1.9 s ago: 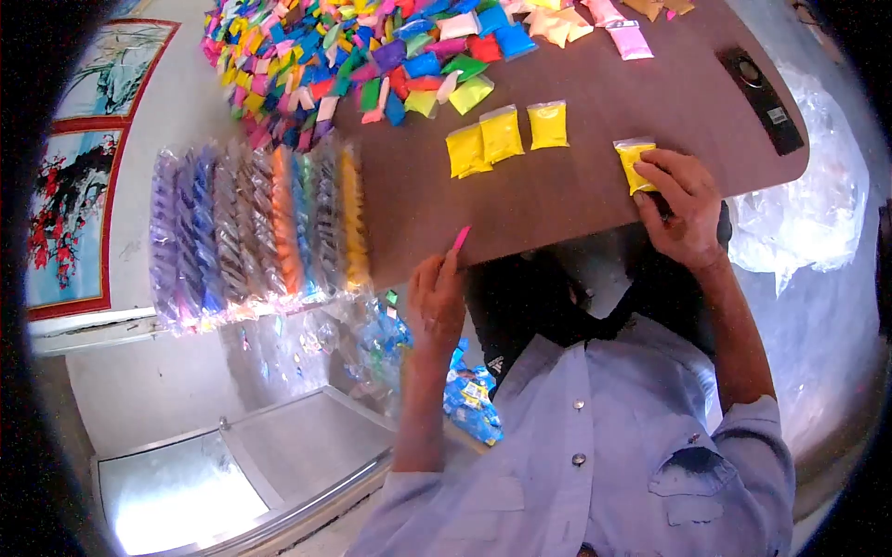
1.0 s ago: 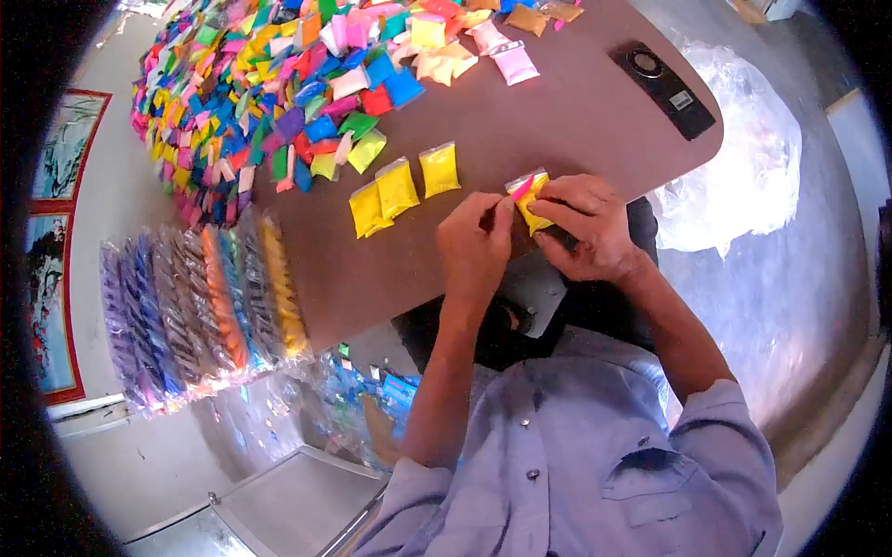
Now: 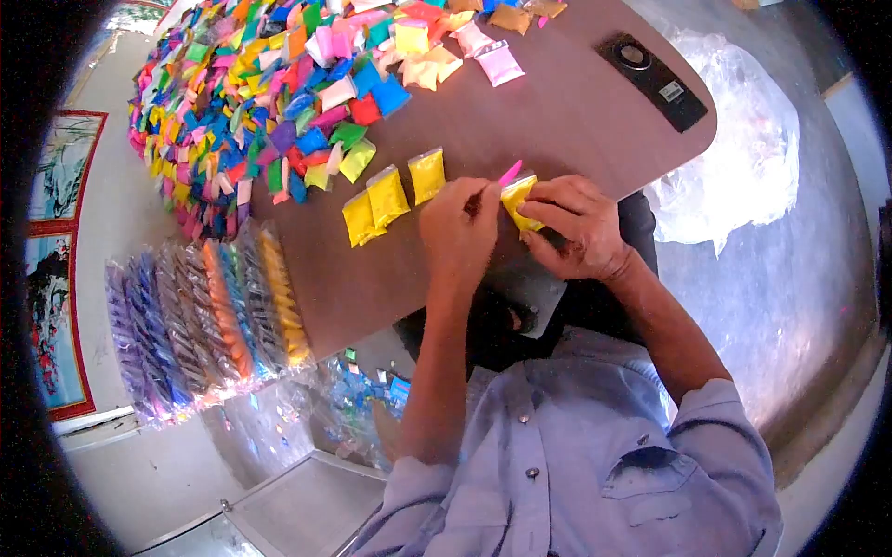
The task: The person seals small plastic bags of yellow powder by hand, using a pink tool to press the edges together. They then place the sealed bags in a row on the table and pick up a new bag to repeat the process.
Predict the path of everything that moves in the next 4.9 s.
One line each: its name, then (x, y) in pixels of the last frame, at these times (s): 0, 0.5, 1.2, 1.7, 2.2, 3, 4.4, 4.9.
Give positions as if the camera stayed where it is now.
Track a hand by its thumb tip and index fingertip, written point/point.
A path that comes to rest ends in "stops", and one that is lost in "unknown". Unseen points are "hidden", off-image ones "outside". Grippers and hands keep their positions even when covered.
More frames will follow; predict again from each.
pink plastic tool: (507, 177) (505, 194) (521, 198) (509, 209) (502, 206) (505, 221) (491, 228) (479, 233)
left hand: (494, 188)/(488, 188) (493, 206)/(487, 206) (509, 205)/(502, 205) (500, 220)/(494, 220) (498, 218)/(491, 219) (493, 235)/(489, 240) (486, 246)/(480, 252) (477, 253)/(474, 255)
right hand: (532, 231)/(529, 210) (535, 226)/(533, 210) (538, 222)/(536, 213) (536, 223)/(536, 213) (537, 229)/(533, 211) (534, 213)/(529, 196) (530, 203)/(533, 195) (527, 204)/(530, 192)

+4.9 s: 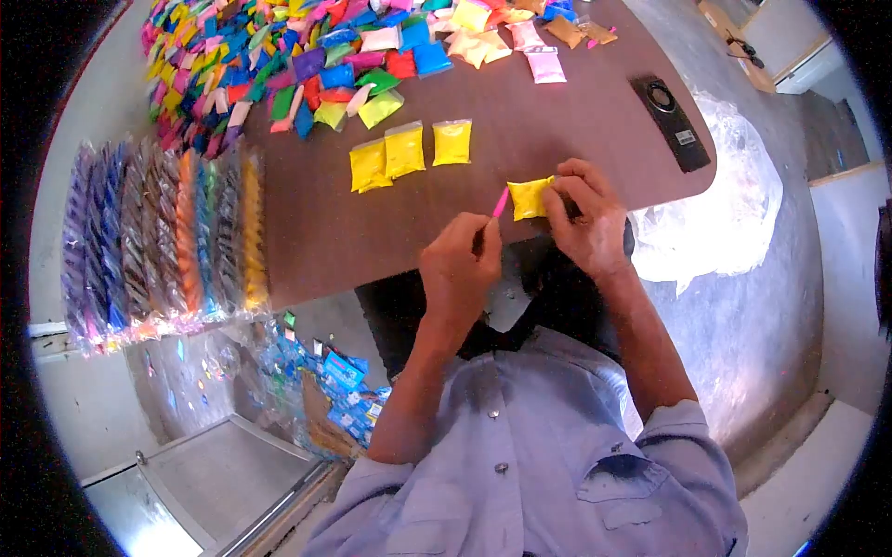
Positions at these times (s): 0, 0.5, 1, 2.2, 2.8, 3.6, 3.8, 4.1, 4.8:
pink plastic tool: (499, 206) (493, 205) (506, 197) (508, 196) (516, 187) (502, 193) (542, 213) (507, 195) (545, 162)
left hand: (493, 224)/(488, 226) (492, 220)/(486, 222) (503, 210)/(496, 215) (496, 214)/(490, 212) (509, 200)/(501, 203) (499, 210)/(491, 215) (529, 228)/(522, 228) (496, 214)/(491, 215) (531, 172)/(522, 175)
right hand: (550, 192)/(556, 182) (541, 218)/(550, 186) (540, 221)/(554, 181) (560, 189)/(562, 184) (561, 179)/(564, 181) (560, 179)/(565, 177) (561, 178)/(565, 178) (562, 179)/(565, 177) (566, 194)/(575, 178)

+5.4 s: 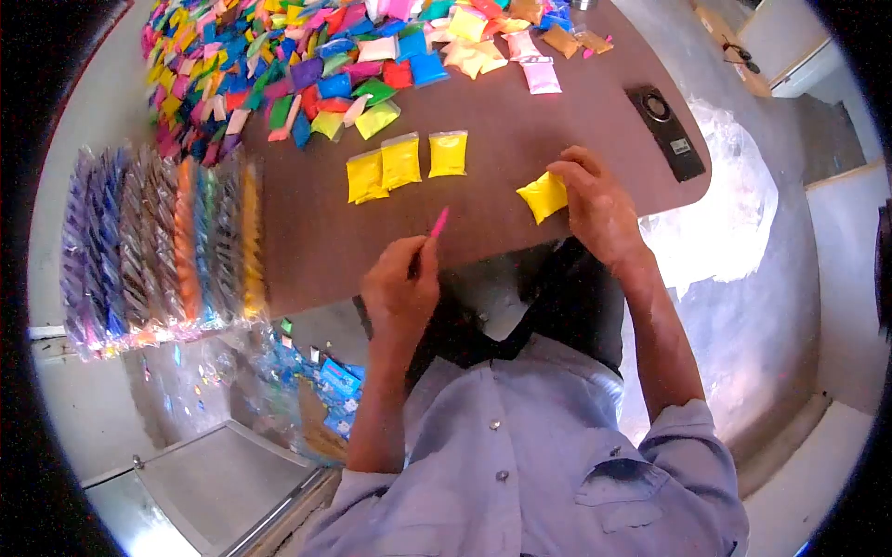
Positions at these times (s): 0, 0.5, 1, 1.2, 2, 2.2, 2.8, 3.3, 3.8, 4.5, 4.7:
small bag of yellow powder: (545, 196) (544, 192) (492, 169) (449, 153) stops
pink plastic tool: (438, 226) (338, 219) (336, 221) (336, 221) (340, 221) (344, 221) (342, 228) (342, 241) stops
small bag of yellow powder: hidden hidden hidden hidden hidden hidden (308, 35) (308, 35) (309, 33) (302, 31) (287, 33)
left hand: (432, 244)/(428, 242) (335, 236)/(332, 235) (335, 239)/(331, 237) (335, 238)/(330, 238) (339, 236)/(335, 236) (340, 236)/(336, 235) (337, 240)/(332, 237) (315, 178)/(308, 177) (311, 38)/(302, 40) (294, 44)/(292, 33) (270, 45)/(268, 33)
right hand: (568, 188)/(557, 167) (534, 225)/(542, 189) (493, 197)/(487, 167) (453, 178)/(444, 150) (444, 178)/(433, 149) (447, 172)/(439, 140) (424, 68)/(424, 70) (420, 79)/(437, 89) stops

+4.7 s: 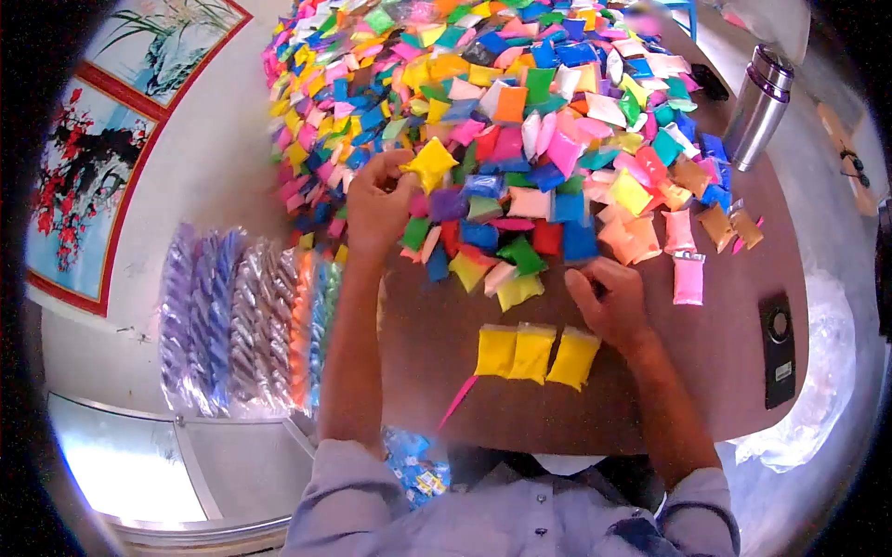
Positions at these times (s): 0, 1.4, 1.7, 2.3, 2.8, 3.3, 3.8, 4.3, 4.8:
small bag of yellow powder: (431, 164) (533, 494) (537, 511) (549, 499) (546, 493) (547, 503) (550, 503) (543, 505) (537, 497)
left hand: (410, 176)/(408, 155) (515, 483)/(519, 484) (530, 493)/(532, 493) (548, 508)/(544, 503) (547, 506)/(549, 502) (545, 502)/(542, 503) (548, 501)/(544, 505) (540, 497)/(538, 500) (542, 507)/(543, 500)
right hand: (569, 276)/(586, 287) (539, 487)/(541, 477) (540, 499)/(542, 496) (563, 484)/(557, 488) (561, 486)/(549, 489) (564, 492)/(553, 494) (567, 490)/(557, 491) (555, 490)/(550, 489) (554, 490)/(548, 497)

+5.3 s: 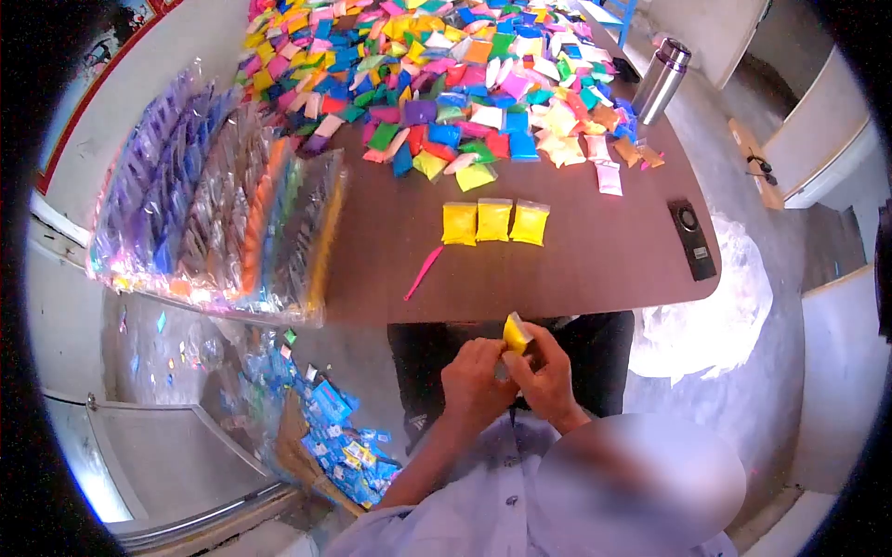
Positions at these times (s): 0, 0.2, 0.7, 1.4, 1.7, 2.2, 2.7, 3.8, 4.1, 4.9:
small bag of yellow powder: (517, 334) (529, 338) (519, 351) (518, 362) (516, 365) (495, 378) (480, 375) (483, 366) (488, 366) (496, 363)
left hand: (517, 357)/(504, 352) (518, 368)/(506, 350) (515, 364)/(507, 363) (508, 352)/(507, 356) (509, 357)/(504, 356) (484, 365)/(481, 365) (473, 369)/(472, 365) (485, 369)/(484, 365) stops
right hand: (513, 353)/(516, 332) (534, 339)/(524, 332) (526, 346)/(515, 339) (522, 355)/(513, 351) (523, 351)/(513, 351) (503, 350)/(491, 356) (493, 352)/(484, 353) (490, 349)/(483, 352) (498, 353)/(491, 356) (503, 351)/(494, 350)

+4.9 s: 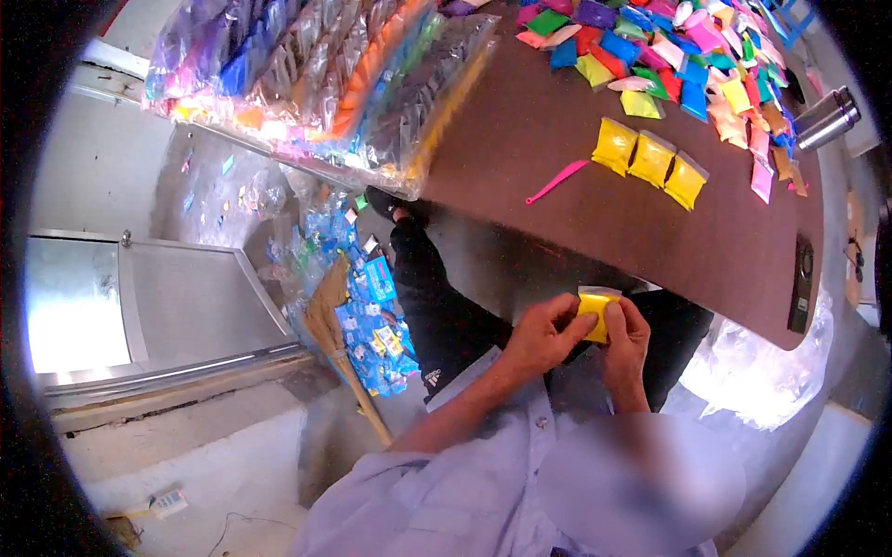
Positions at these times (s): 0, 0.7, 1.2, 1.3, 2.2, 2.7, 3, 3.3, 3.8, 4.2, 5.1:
small bag of yellow powder: (596, 315) (588, 310) (583, 313) (584, 316) (587, 312) (584, 304) (582, 307) (571, 316) (585, 323) (598, 320) (593, 319)
left hand: (590, 320)/(585, 316) (588, 309)/(581, 307) (580, 306)/(574, 306) (579, 306)/(575, 305) (584, 312)/(578, 309) (580, 320)/(574, 316) (577, 322)/(572, 311) (569, 313)/(566, 311) (578, 310)/(576, 310) (595, 303)/(592, 303) (589, 324)/(588, 315)
right hand: (611, 305)/(599, 299) (598, 303)/(590, 295) (595, 306)/(587, 302) (593, 306)/(585, 301) (598, 302)/(589, 298) (597, 303)/(587, 296) (593, 308)/(585, 298) (582, 317)/(577, 307) (597, 312)/(591, 308) (612, 309)/(608, 303) (607, 312)/(602, 309)

